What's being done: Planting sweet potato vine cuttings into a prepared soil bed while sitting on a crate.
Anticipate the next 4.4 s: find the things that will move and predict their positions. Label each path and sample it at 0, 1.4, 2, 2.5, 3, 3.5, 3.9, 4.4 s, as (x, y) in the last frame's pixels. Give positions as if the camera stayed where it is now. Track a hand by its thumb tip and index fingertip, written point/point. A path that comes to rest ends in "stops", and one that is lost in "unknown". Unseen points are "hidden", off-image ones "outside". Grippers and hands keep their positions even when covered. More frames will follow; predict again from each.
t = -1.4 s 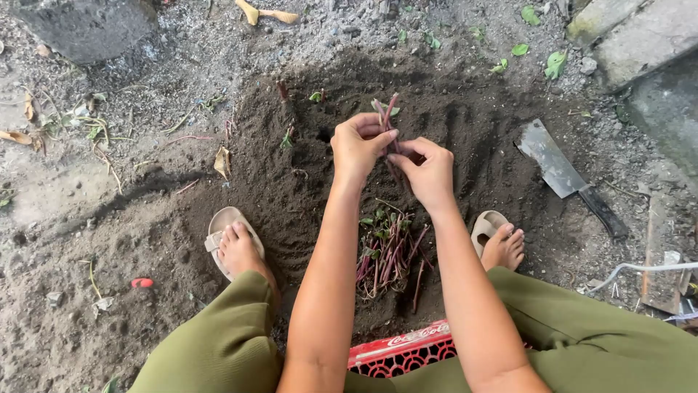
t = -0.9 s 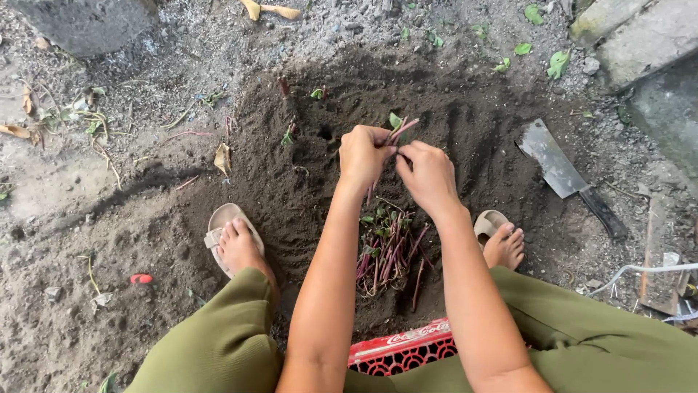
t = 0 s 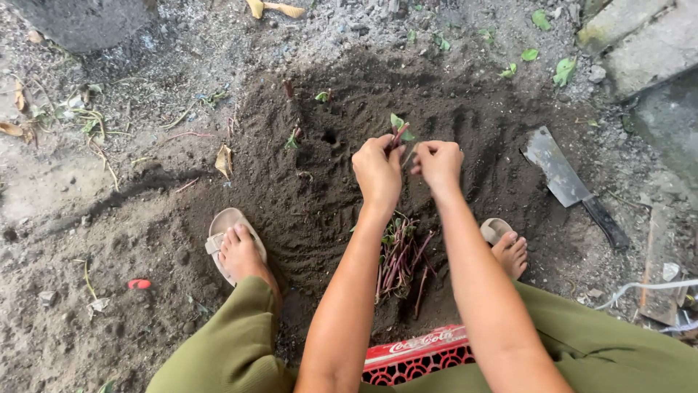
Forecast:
purple vine cutting with green leaf: (395, 138) (410, 112) (387, 135) (412, 136) (394, 142) (384, 129) (389, 125) (370, 112)
bare purple vine cutting: (399, 133) (419, 130) (454, 121) (415, 142) (397, 151) (390, 137) (394, 133) (375, 120)
left hand: (399, 147)/(394, 140) (420, 120)/(415, 106) (396, 134)/(398, 125) (424, 134)/(419, 121) (400, 130)/(402, 121) (387, 115)/(387, 108) (398, 100)/(398, 99) (373, 101)/(380, 98)
right hand: (423, 148)/(414, 150) (404, 146)/(399, 155) (450, 124)/(437, 135) (420, 137)/(416, 154) (410, 168)/(402, 172) (399, 173)/(390, 174) (391, 177)/(385, 178) (378, 158)/(377, 155)

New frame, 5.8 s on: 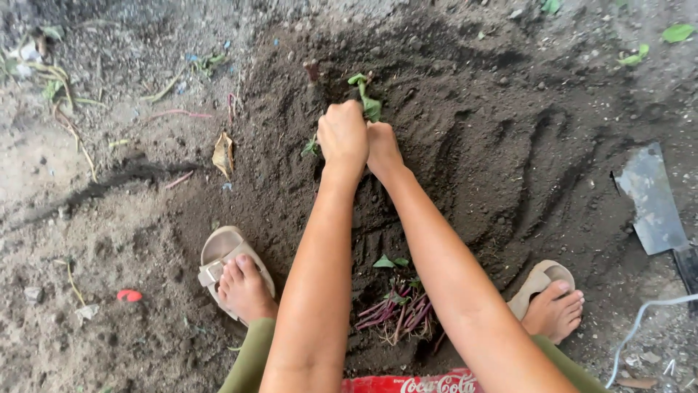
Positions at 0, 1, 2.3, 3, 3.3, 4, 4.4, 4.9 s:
purple vine cutting with green leaf: (366, 107) (370, 112) (360, 124) stops
left hand: (352, 125)/(358, 126) (354, 123)/(360, 131) (352, 144)/(351, 144) (381, 251)/(388, 248) (371, 250)/(374, 232) (374, 251)/(375, 234) (377, 249)/(378, 237) (380, 247)/(377, 233)
right hand: (387, 121)/(378, 118) (406, 136)/(387, 128) (374, 147)/(370, 137) (405, 236)/(394, 228) (387, 216)/(381, 200) (366, 205)/(364, 194) (370, 209)/(368, 201) (382, 214)/(371, 200)

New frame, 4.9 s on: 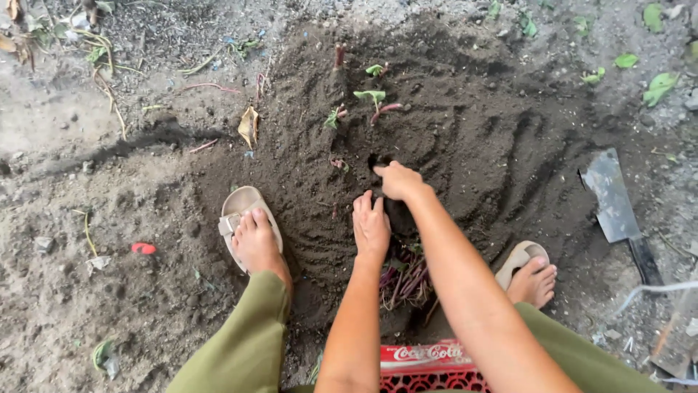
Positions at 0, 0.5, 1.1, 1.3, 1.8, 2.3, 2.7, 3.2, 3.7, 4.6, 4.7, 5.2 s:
slender pink-purple vine cutting: hidden hidden (448, 266) (448, 266) (469, 259) (434, 203) (431, 204) (431, 214) (439, 229) (423, 226) (436, 225) (477, 236)
straight brownish vine cutting: (431, 312) (431, 312) (431, 312) (431, 312) (431, 312) (431, 312) (431, 312) (431, 312) (431, 312) (460, 288) (476, 267) (494, 219)
thin bent vine cutting: hidden hidden hidden hidden hidden hidden (460, 261) (475, 246) (447, 245) hidden hidden hidden
left hand: (382, 214)/(380, 200) (396, 197)/(401, 186) (394, 279)/(386, 273) (403, 280)/(389, 272) (419, 249)/(409, 242) (424, 230)/(422, 222) (428, 231)/(425, 223) (422, 239)/(420, 231) (440, 239)/(435, 229) (424, 235)/(426, 230) (435, 233)/(438, 230) (476, 237)/(481, 218)
right hand: (386, 182)/(376, 173) (466, 199)/(465, 204) (462, 255)/(470, 254) (453, 252)/(454, 249) (488, 228)/(482, 224) (449, 260)/(452, 257) (464, 277)/(459, 275) (477, 270)/(474, 264) (438, 261)/(434, 259) (475, 269)/(474, 265) (501, 248)/(499, 241) (512, 202)/(515, 190)

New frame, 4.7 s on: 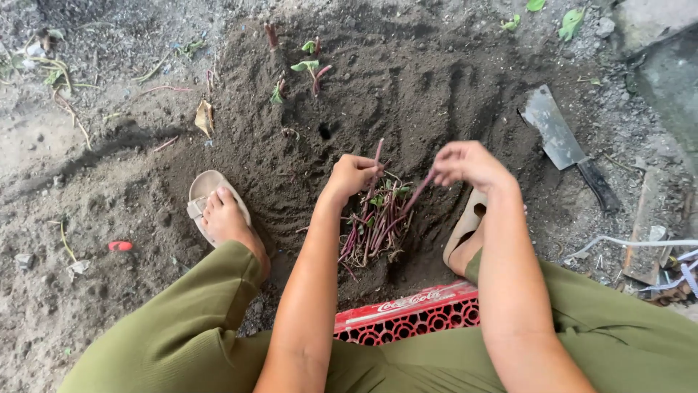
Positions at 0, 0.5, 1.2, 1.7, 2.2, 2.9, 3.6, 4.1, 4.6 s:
slender pink-purple vine cutting: (376, 160) (395, 142) (365, 95) (366, 62) (364, 67) (368, 68) (386, 81) (371, 97) (370, 190)
straight brownish vine cutting: (420, 191) (407, 126) (389, 76) (383, 78) (386, 80) (390, 71) (390, 87) (396, 110) (423, 105)
left hand: (378, 170)/(382, 167) (398, 146)/(401, 131) (372, 99)/(370, 86) (385, 85)/(386, 73) (377, 92)/(381, 81) (377, 82)/(354, 72) (394, 98)/(374, 86) (382, 114)/(378, 91) (377, 225)/(376, 223)
right hand: (435, 168)/(434, 164) (416, 105)/(418, 96) (380, 117)/(377, 114) (377, 115)/(369, 111) (375, 117)/(377, 113) (394, 105)/(389, 96) (383, 121)/(381, 113) (396, 134)/(393, 130) (414, 133)/(412, 128)

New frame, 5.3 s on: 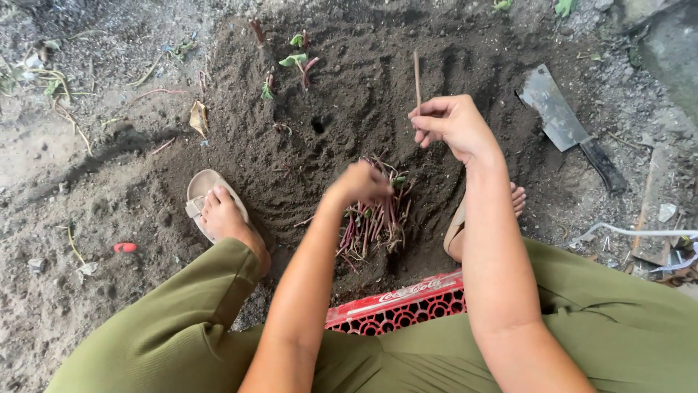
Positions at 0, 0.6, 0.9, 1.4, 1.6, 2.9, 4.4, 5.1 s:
straight brownish vine cutting: (418, 87) (361, 113) (382, 114) (423, 133) (427, 129) (418, 142) (392, 137) (401, 184)
curved purple vine cutting: (376, 175) (346, 102) (367, 136) hidden hidden hidden hidden hidden
left hand: (391, 190)/(390, 191) (359, 122)/(353, 117) (365, 159)/(362, 157) (405, 215)/(407, 214) (404, 224)/(405, 220) (398, 206)/(384, 202) (371, 159)/(369, 155) (361, 238)/(363, 240)
right hand: (411, 123)/(411, 115) (362, 144)/(361, 136) (381, 144)/(379, 137) (413, 159)/(411, 153) (415, 155)/(415, 149) (412, 167)/(410, 163) (401, 169)/(402, 168) (409, 206)/(410, 205)

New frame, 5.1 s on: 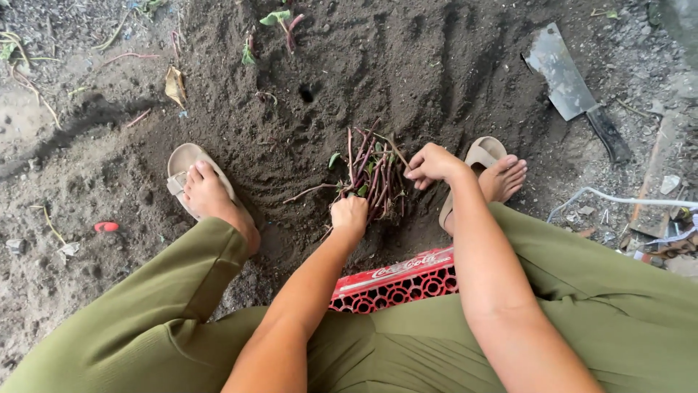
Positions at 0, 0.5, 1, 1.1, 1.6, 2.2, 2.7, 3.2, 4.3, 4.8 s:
straight brownish vine cutting: (397, 153) (394, 152) (410, 145) (406, 141) (409, 149) (396, 133) (364, 127) (352, 91) (341, 32) (337, 35)
thick dark purple vine cutting: hidden hidden hidden hidden hidden (358, 136) (359, 120) (349, 80) (331, 0) (329, 17)
left hand: (355, 210)/(357, 213) (358, 206)/(356, 202) (371, 191)/(369, 183) (371, 189)/(372, 176) (349, 182)/(342, 171) (362, 165)/(348, 155) (357, 103)/(357, 99) (348, 55)/(338, 44) (335, 0)/outside (335, 11)/(338, 7)
right hand: (406, 177)/(407, 176) (378, 194)/(380, 191) (401, 179)/(405, 178) (405, 174)/(406, 172) (407, 175)/(409, 173) (394, 160)/(392, 158) (367, 148)/(364, 145) (355, 111)/(354, 112) (350, 58)/(342, 50) (346, 74)/(340, 82)

